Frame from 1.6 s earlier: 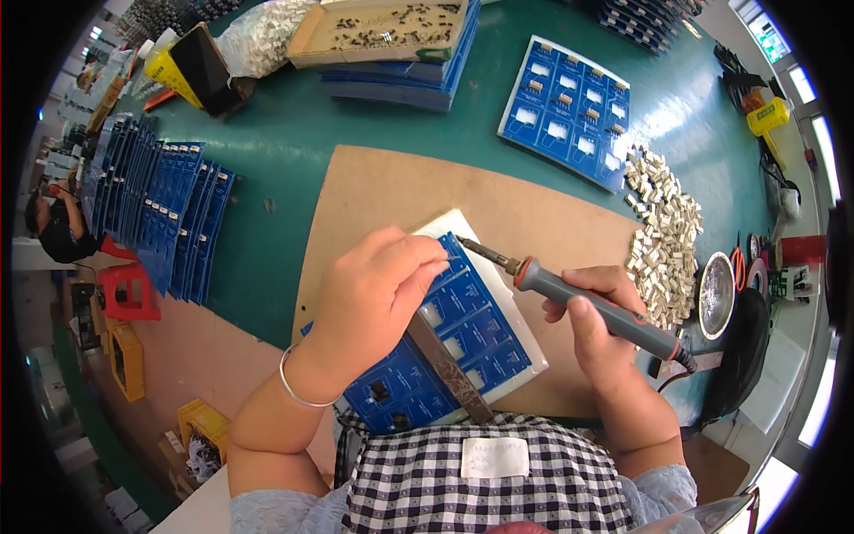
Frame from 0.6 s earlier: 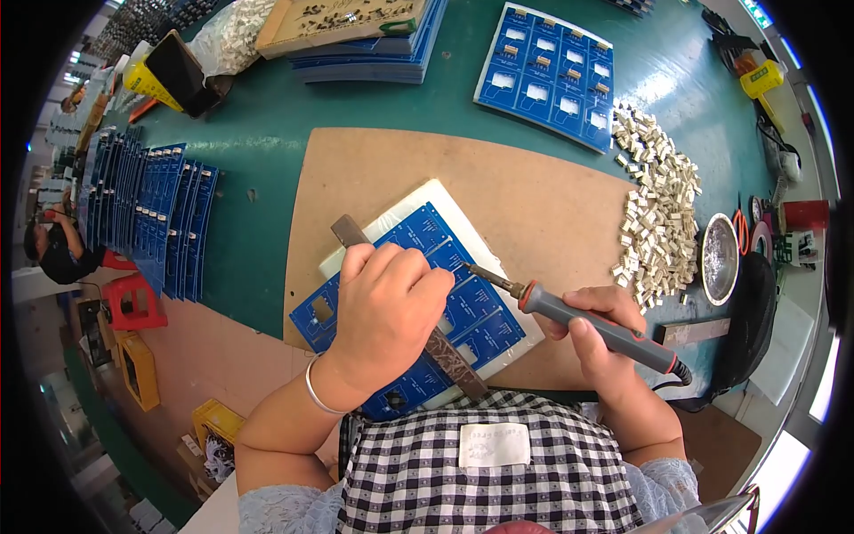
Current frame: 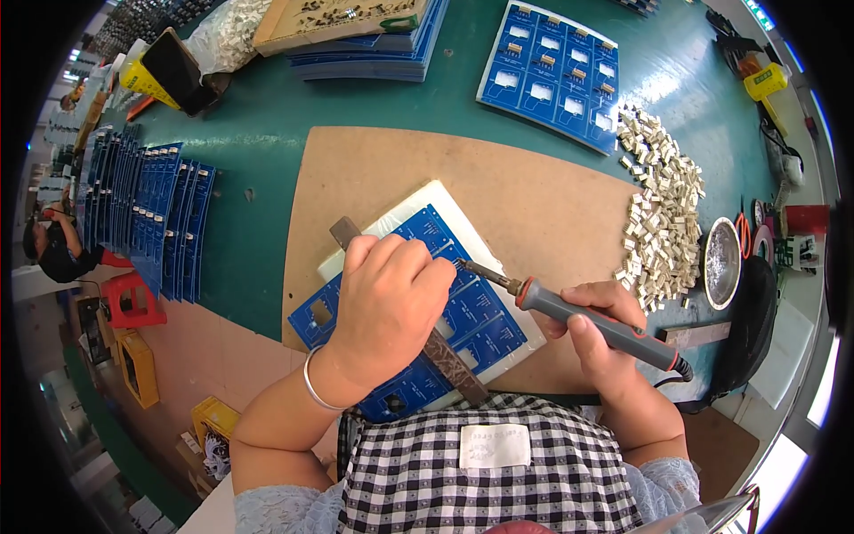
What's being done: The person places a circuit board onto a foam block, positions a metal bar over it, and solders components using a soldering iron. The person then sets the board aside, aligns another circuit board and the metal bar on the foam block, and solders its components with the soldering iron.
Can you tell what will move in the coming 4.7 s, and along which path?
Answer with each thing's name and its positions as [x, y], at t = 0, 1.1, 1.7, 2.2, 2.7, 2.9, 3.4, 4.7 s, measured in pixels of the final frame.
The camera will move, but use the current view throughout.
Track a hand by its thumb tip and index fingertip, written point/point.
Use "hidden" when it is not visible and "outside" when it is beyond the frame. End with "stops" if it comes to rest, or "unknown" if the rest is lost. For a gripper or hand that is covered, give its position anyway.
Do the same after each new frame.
gray and red soldering iron: [566, 311] [547, 311] [569, 340] [564, 334] [560, 329] [569, 334] [590, 351] [582, 350]
thin solder wire: [456, 264] [484, 343] [455, 292] [455, 290] [453, 284] [458, 288] hidden hidden
left hand: [437, 276]/[435, 287] [460, 347]/[458, 344] [423, 308]/[427, 313] [424, 303]/[430, 307] [425, 289]/[431, 298] [428, 296]/[433, 306] unknown
right hand: [562, 321]/[565, 298] [519, 346]/[528, 331] [572, 360]/[562, 326] [567, 353]/[555, 320] [564, 346]/[552, 314] [574, 350]/[561, 318] [594, 363]/[584, 335] [590, 361]/[577, 335]

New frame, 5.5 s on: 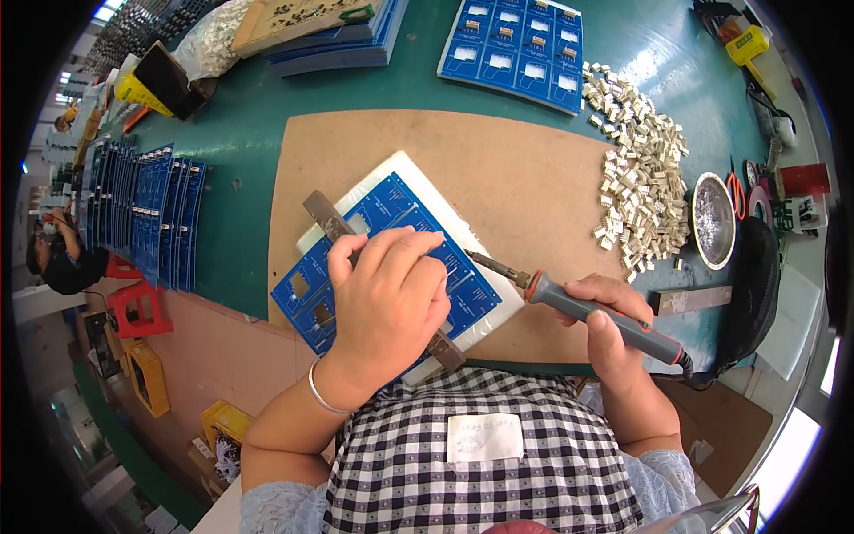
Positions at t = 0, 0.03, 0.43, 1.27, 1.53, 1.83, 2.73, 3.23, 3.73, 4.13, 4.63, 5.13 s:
gray and red soldering iron: [574, 306] [574, 306] [568, 306] [560, 310] [577, 302] [572, 305] [569, 308] [561, 308] [559, 304] [557, 301] [556, 283] [572, 271]
thin solder wire: hidden hidden hidden hidden hidden hidden hidden hidden hidden hidden [353, 343] [466, 325]
left hand: [430, 276]/[433, 283] [429, 275]/[432, 281] [430, 275]/[431, 279] [444, 297]/[437, 307] [443, 295]/[436, 306] [441, 295]/[436, 307] [427, 283]/[428, 285] [431, 272]/[432, 273] [431, 265]/[432, 266] [433, 259]/[432, 257] [500, 336]/[503, 325] [444, 334]/[436, 332]

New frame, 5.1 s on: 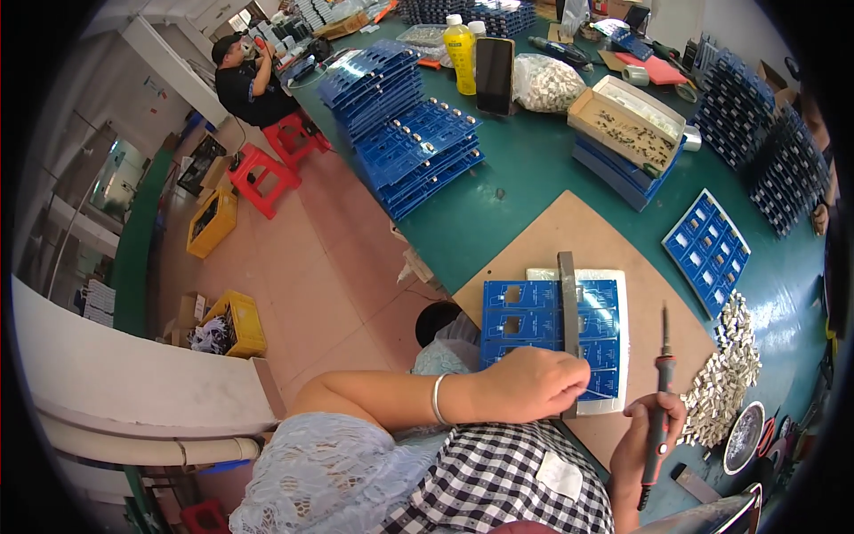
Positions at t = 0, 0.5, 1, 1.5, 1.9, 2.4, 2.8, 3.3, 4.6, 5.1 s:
gray and red soldering iron: [662, 403] [655, 436] [643, 438] [643, 428] [642, 427] [644, 422] [652, 432] [647, 449] [652, 441] [651, 454]
thin solder wire: [595, 392] [560, 369] [577, 370] [582, 369] [583, 368] [586, 366] [588, 379] [592, 388] [597, 384] [592, 395]
left hand: [576, 391]/[575, 385] [542, 367]/[548, 364] [550, 371]/[556, 370] [555, 369]/[563, 367] [556, 367]/[566, 366] [562, 362]/[570, 362] [563, 376]/[571, 376] [566, 384]/[574, 386] [574, 381]/[583, 384] [568, 390]/[576, 394]
right hand: [636, 411]/[660, 395] [659, 467]/[660, 445] [638, 459]/[639, 445] [641, 450]/[639, 438] [639, 448]/[638, 435] [642, 445]/[639, 432] [654, 456]/[650, 441] [645, 468]/[640, 453] [650, 458]/[645, 449] [650, 472]/[646, 461]

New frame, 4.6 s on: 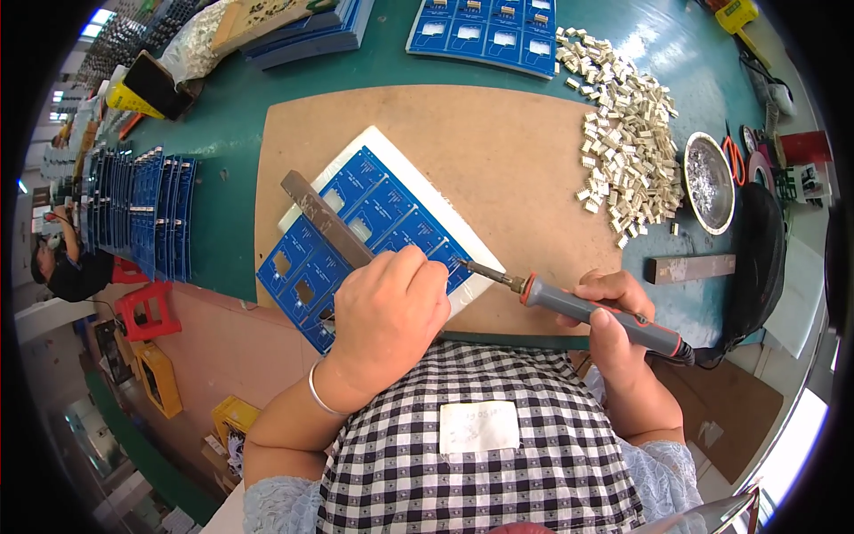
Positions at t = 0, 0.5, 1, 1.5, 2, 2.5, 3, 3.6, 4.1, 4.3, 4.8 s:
gray and red soldering iron: [568, 304] [580, 317] [571, 320] [564, 314] [566, 325] [710, 257] [725, 226] [724, 239] stops
blue circuit board: [359, 250] [359, 250] [359, 250] [359, 250] [359, 250] [359, 250] [359, 250] [373, 260] [116, 217] [139, 203] [141, 206]
long dark metal bar: [356, 254] [356, 254] [356, 254] [356, 254] [356, 254] [356, 254] [356, 254] [363, 242] [555, 192] [548, 194] [531, 209]
cardboard-backed foam block: [431, 199] [431, 199] [431, 199] [431, 199] [431, 199] [431, 199] [431, 199] [431, 199] [431, 199] [431, 199] [387, 246]
thin solder wire: [452, 270] [456, 287] [456, 286] [454, 277] hidden hidden hidden hidden hidden [171, 284] hidden
left hand: [423, 286]/[430, 288] [425, 301]/[430, 305] [427, 298]/[432, 302] [427, 286]/[432, 288] [393, 285]/[394, 283] [273, 269]/[254, 304] [243, 309]/[266, 325] [361, 320]/[381, 301] [122, 258]/[129, 255] [132, 234]/[139, 238] [116, 254]/[135, 259]
right hand: [590, 312]/[579, 295] [604, 327]/[591, 307] [597, 329]/[584, 309] [584, 320]/[576, 304] [585, 330]/[580, 314] [721, 291]/[708, 286] [732, 273]/[717, 230] [385, 245]/[356, 200] [557, 188]/[555, 139] [544, 210]/[552, 153] [447, 327]/[403, 296]

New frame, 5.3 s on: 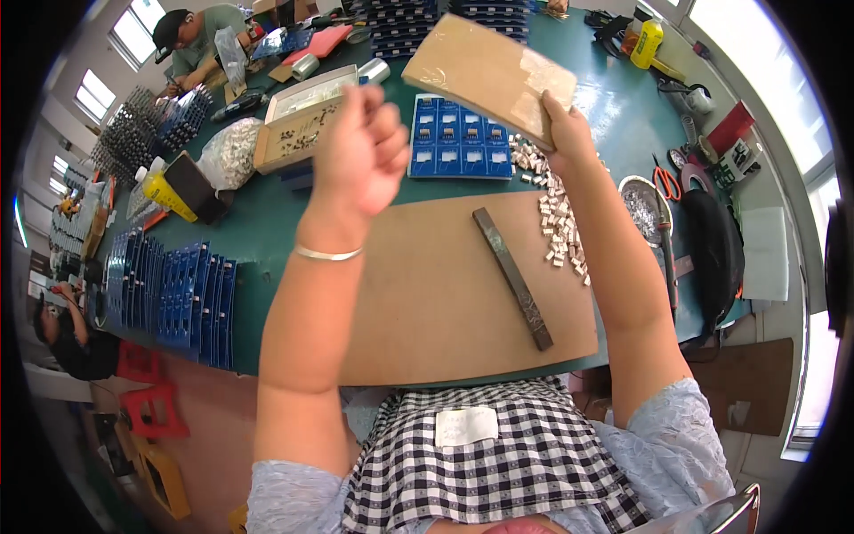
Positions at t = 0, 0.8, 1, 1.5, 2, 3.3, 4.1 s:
blue circuit board: [460, 139] [460, 139] [460, 139] [461, 150] [445, 320] [308, 420] [405, 344]
cardboard-backed foam block: [490, 77] [457, 119] [461, 119] [465, 108] [424, 212] [296, 301] [470, 372]
left hand: [348, 82]/[370, 104] [408, 124]/[402, 138] [414, 123]/[411, 137] [421, 109]/[425, 120] [397, 281]/[385, 233] [289, 315]/[322, 269] [448, 351]/[459, 319]
right hand: [543, 91]/[540, 95] [485, 116]/[506, 119] [488, 120]/[510, 113] [499, 111]/[536, 96] [507, 213]/[542, 162] [304, 329]/[294, 276] [485, 381]/[467, 375]

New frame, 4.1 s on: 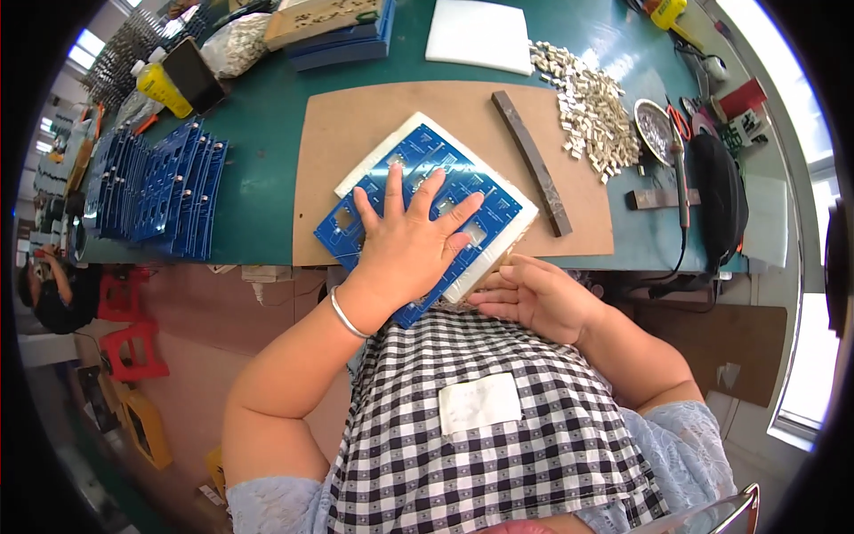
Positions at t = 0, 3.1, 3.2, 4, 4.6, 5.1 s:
gray and red soldering iron: [681, 174] [498, 224] [492, 224] [582, 307] [566, 306] [563, 307]
cardboard-backed foam block: [491, 251] [483, 170] stops
thin solder wire: [344, 255] [480, 277] [477, 278] [446, 297] stops
left hand: [460, 237]/[475, 202] [456, 277]/[446, 274] [459, 281]/[449, 278] [421, 315]/[423, 314] [427, 317]/[429, 316] [429, 318]/[429, 321]
right hand: [503, 270]/[480, 265] [491, 292]/[519, 253] [480, 288]/[505, 257] [585, 315]/[598, 288] [565, 311]/[565, 291] [560, 309]/[558, 292]

